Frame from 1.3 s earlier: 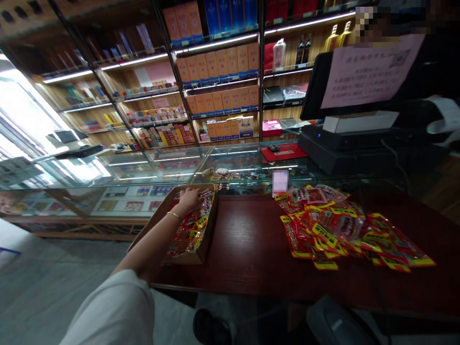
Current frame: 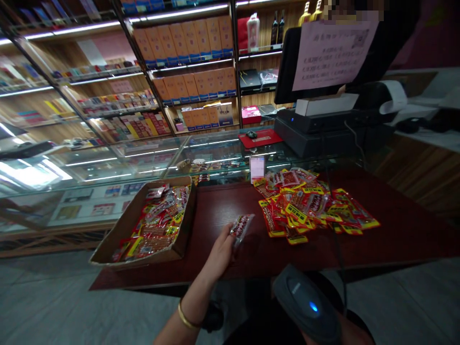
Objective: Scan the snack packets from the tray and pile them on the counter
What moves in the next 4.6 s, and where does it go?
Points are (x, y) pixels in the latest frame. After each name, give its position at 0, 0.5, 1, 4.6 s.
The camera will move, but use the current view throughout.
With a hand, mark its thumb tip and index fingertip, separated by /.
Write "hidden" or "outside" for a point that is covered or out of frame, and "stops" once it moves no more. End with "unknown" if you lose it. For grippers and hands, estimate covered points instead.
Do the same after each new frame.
small red and clear snack packet: (241, 229) (247, 233) (250, 235) (253, 248)
dark gray handheld barcode scanner: hidden hidden (290, 291) (309, 288)
left hand: (240, 235)/(237, 224) (241, 235)/(244, 229) (246, 234)/(249, 228) (251, 261)/(261, 250)

